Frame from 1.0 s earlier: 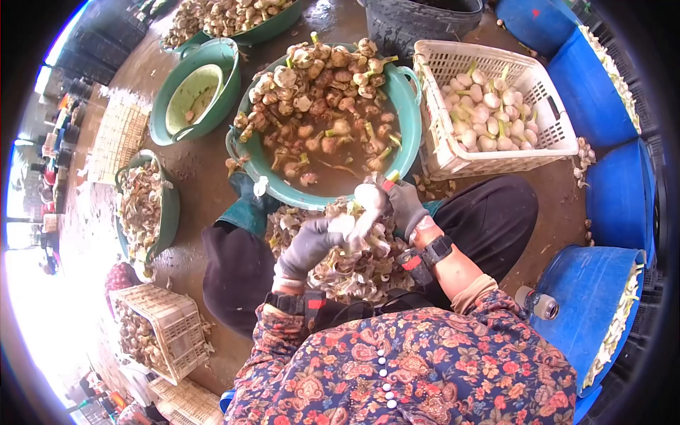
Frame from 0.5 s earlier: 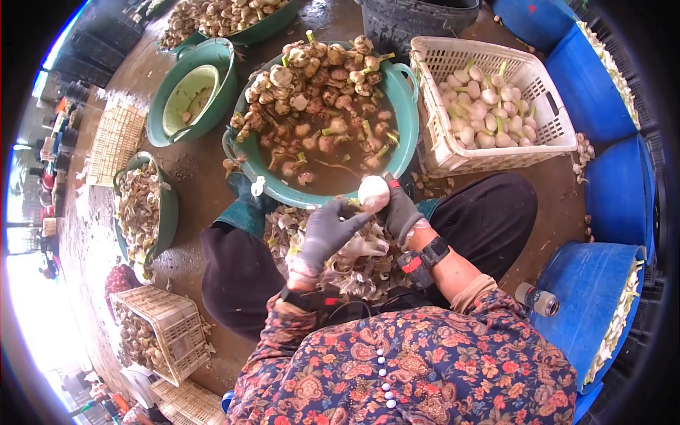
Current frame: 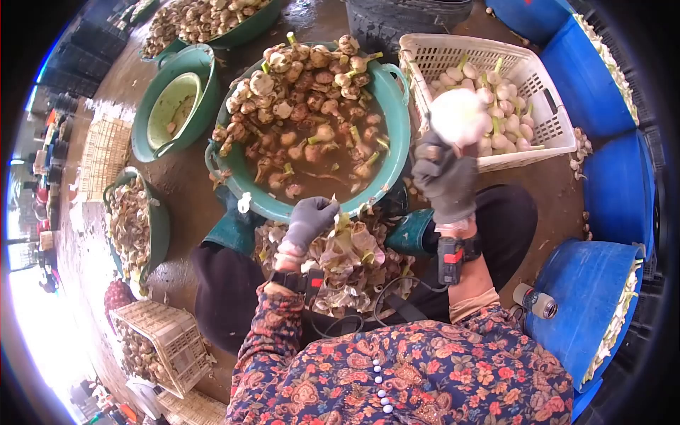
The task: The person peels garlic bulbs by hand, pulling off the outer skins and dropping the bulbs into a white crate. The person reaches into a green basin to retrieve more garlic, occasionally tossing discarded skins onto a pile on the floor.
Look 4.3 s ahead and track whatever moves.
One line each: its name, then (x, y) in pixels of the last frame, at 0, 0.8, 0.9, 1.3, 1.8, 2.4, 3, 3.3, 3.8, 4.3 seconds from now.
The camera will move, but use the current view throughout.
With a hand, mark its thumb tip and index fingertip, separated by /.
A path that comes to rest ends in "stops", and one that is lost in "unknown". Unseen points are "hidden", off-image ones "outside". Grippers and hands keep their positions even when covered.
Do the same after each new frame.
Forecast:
garlic bulb with green stem: (362, 171) (358, 200) (356, 206) (347, 212) (342, 225) (343, 226) (365, 199) (357, 200) (351, 207) (348, 212)
left hand: (339, 207)/(332, 208) (368, 212)/(360, 186) (365, 221)/(356, 193) (361, 233)/(352, 208) (347, 232)/(342, 221) (315, 224)/(326, 218) (335, 234)/(324, 235) (352, 218)/(340, 220) (308, 211)/(311, 209) (300, 188)/(284, 190)
right hand: (464, 134)/(428, 126) (364, 180)/(373, 196) (361, 188)/(373, 201) (366, 199)/(356, 212) (350, 216)/(355, 225) (348, 219)/(351, 216) (379, 188)/(377, 201) (372, 192)/(372, 202) (368, 199)/(367, 211) (365, 198)/(360, 212)

